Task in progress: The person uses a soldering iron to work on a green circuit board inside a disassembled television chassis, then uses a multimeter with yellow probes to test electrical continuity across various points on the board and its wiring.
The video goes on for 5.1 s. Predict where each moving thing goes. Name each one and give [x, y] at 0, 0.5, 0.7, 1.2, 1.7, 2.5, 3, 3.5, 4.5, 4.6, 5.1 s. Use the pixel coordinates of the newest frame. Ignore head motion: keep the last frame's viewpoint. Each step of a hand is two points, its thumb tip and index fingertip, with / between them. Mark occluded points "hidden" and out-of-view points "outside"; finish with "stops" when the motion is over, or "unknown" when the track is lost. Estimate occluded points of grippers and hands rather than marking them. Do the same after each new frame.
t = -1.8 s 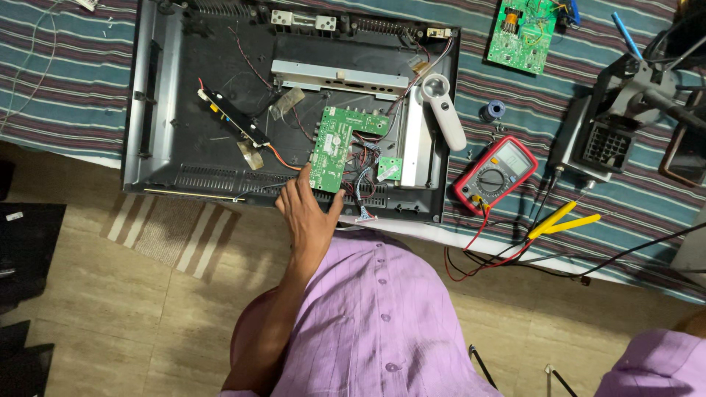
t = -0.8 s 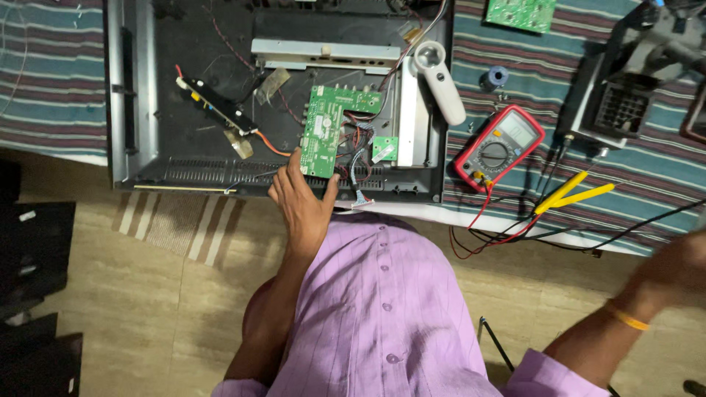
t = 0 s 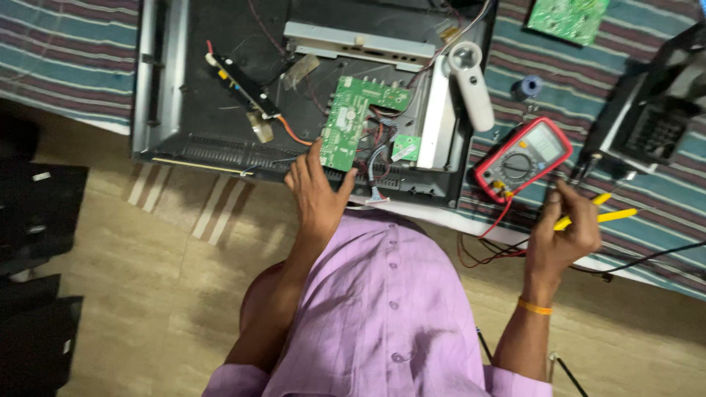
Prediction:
short yellow plug on black lead: hidden hidden hidden hidden hidden hidden hidden hidden [520, 214] [528, 215] [544, 237]
left hand: [354, 171]/[318, 138] [354, 172]/[317, 139] [354, 172]/[315, 139] [351, 173]/[310, 139] [350, 174]/[313, 139] [361, 185]/[347, 167] [479, 199]/[501, 186] [486, 192]/[502, 188] [477, 191]/[495, 188] [477, 190]/[494, 188] [502, 203]/[501, 195]
right hand: [559, 195]/[560, 185] [559, 203]/[563, 193] [565, 205]/[568, 196] [609, 226]/[614, 215] [580, 204]/[601, 205] [507, 203]/[507, 185] [509, 209]/[510, 191] [507, 205]/[513, 193] [519, 215]/[527, 205] [524, 214]/[532, 203] [537, 233]/[550, 228]

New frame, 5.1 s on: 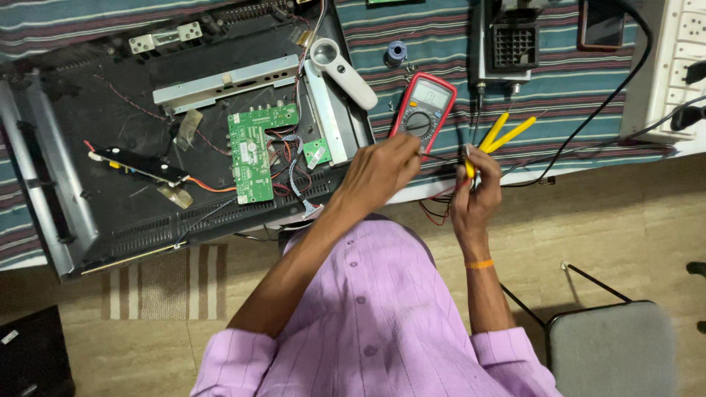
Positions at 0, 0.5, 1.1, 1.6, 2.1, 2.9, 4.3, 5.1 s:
yellow probe with black lead: [494, 131] [494, 131] [494, 131] [494, 131] hidden hidden [271, 131] [300, 133]
short yellow plug on black lead: [469, 169] [399, 163] hidden hidden hidden [127, 223] [227, 154] [220, 145]
left hand: [416, 157]/[412, 151] [405, 132]/[415, 145] outside outside outside [141, 220]/[115, 208] [234, 157]/[220, 149] [226, 147]/[215, 140]
right hand: [462, 168]/[469, 159] [448, 194]/[455, 186] [405, 127]/[407, 111] outside outside [582, 64]/[564, 59] [265, 139]/[275, 120] [289, 133]/[300, 124]

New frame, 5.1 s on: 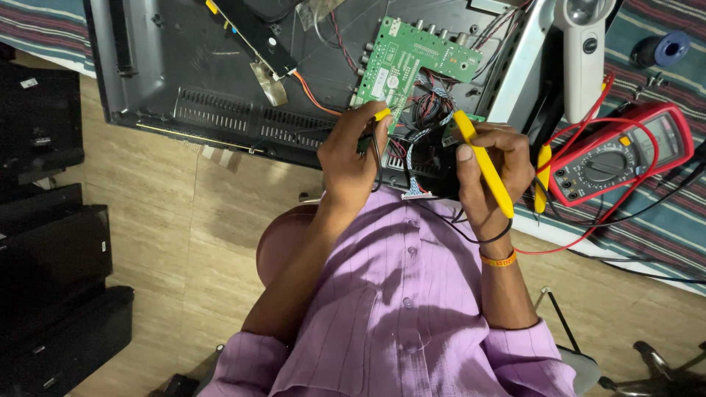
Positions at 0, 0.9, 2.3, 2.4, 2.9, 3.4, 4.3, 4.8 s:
yellow probe with black lead: [484, 164] [474, 165] [474, 169] [474, 171] [468, 172] stops
short yellow plug on black lead: [382, 115] [386, 120] [392, 132] [393, 134] [390, 140] [388, 146] stops
left hand: [387, 121]/[379, 105] [389, 125]/[383, 108] [395, 139]/[391, 121] [396, 139]/[392, 122] [393, 144]/[389, 130] [391, 149]/[388, 135] stops
right hand: [465, 146]/[483, 142] [447, 145]/[456, 140] [451, 155]/[456, 147] [453, 158]/[456, 150] [450, 163]/[456, 160] stops

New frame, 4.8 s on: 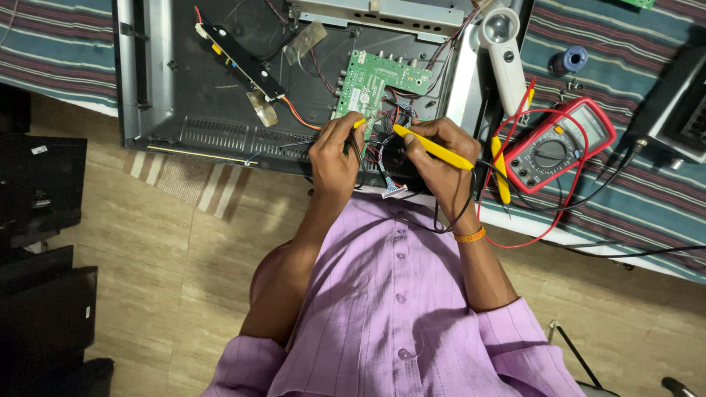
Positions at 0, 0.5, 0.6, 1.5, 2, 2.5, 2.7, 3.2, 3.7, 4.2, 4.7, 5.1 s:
right hand: [411, 135]/[416, 131] [411, 135]/[416, 132] [411, 136]/[416, 131] [411, 136]/[414, 131] [417, 133]/[421, 130] [414, 124]/[419, 118] [413, 124]/[419, 119] [413, 125]/[418, 121] [411, 126]/[417, 120] [411, 126]/[414, 116] [410, 130]/[411, 119] [411, 134]/[413, 123]

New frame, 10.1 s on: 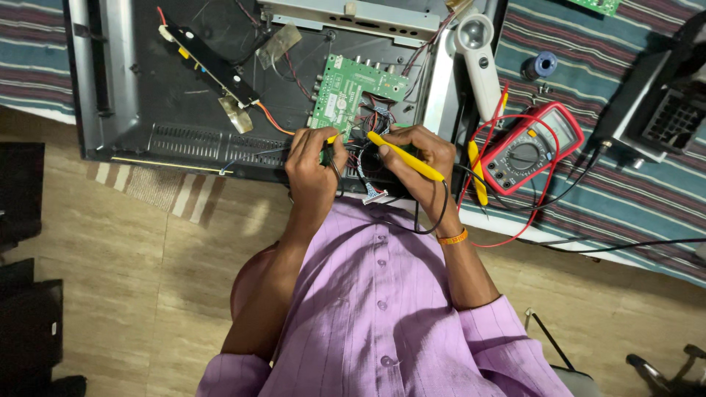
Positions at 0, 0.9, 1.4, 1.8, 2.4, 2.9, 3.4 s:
yellow probe with black lead: [406, 157] [406, 159] [406, 159] [408, 170] [573, 256] [651, 302] [553, 265]
short yellow plug on black lead: [331, 139] [332, 142] [331, 141] [322, 144] [371, 187] [425, 229] [466, 162]
left hand: [339, 139]/[334, 130] [340, 142]/[334, 134] [339, 142]/[334, 134] [330, 144]/[323, 137] [375, 189]/[374, 180] [432, 233]/[432, 219] [475, 196]/[493, 188]
right hand: [385, 149]/[388, 138] [384, 153]/[387, 142] [383, 152]/[388, 142] [388, 161]/[391, 150] [591, 250]/[572, 236] [673, 294]/[650, 268] [551, 242]/[559, 223]

